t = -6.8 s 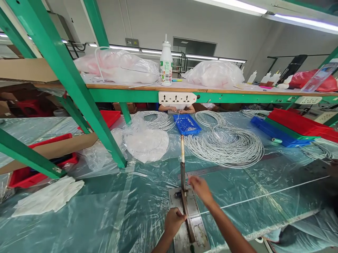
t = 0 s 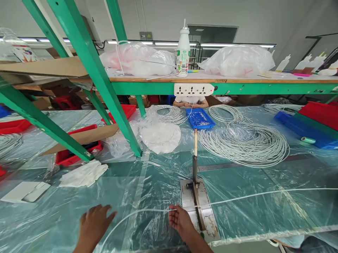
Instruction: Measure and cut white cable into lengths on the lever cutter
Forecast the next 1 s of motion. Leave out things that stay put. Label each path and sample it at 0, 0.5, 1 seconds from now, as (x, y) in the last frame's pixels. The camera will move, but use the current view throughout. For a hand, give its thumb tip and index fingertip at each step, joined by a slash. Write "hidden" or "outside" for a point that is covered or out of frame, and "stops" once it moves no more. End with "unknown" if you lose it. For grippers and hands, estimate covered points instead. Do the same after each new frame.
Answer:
white cable: (201, 206) (210, 206) (215, 205)
left hand: (115, 209)/(114, 210) (197, 209)/(197, 205) (197, 206)/(193, 209)

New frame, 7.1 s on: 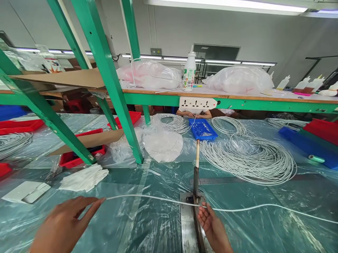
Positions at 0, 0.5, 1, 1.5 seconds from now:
white cable: (195, 205) (205, 220) (218, 221) hidden
left hand: (102, 202)/(99, 203) (164, 213)/(167, 213) (198, 216)/(195, 231) unknown
right hand: (205, 203)/(203, 204) (164, 215)/(162, 226) (188, 216)/(182, 218) (201, 142)/(196, 146)

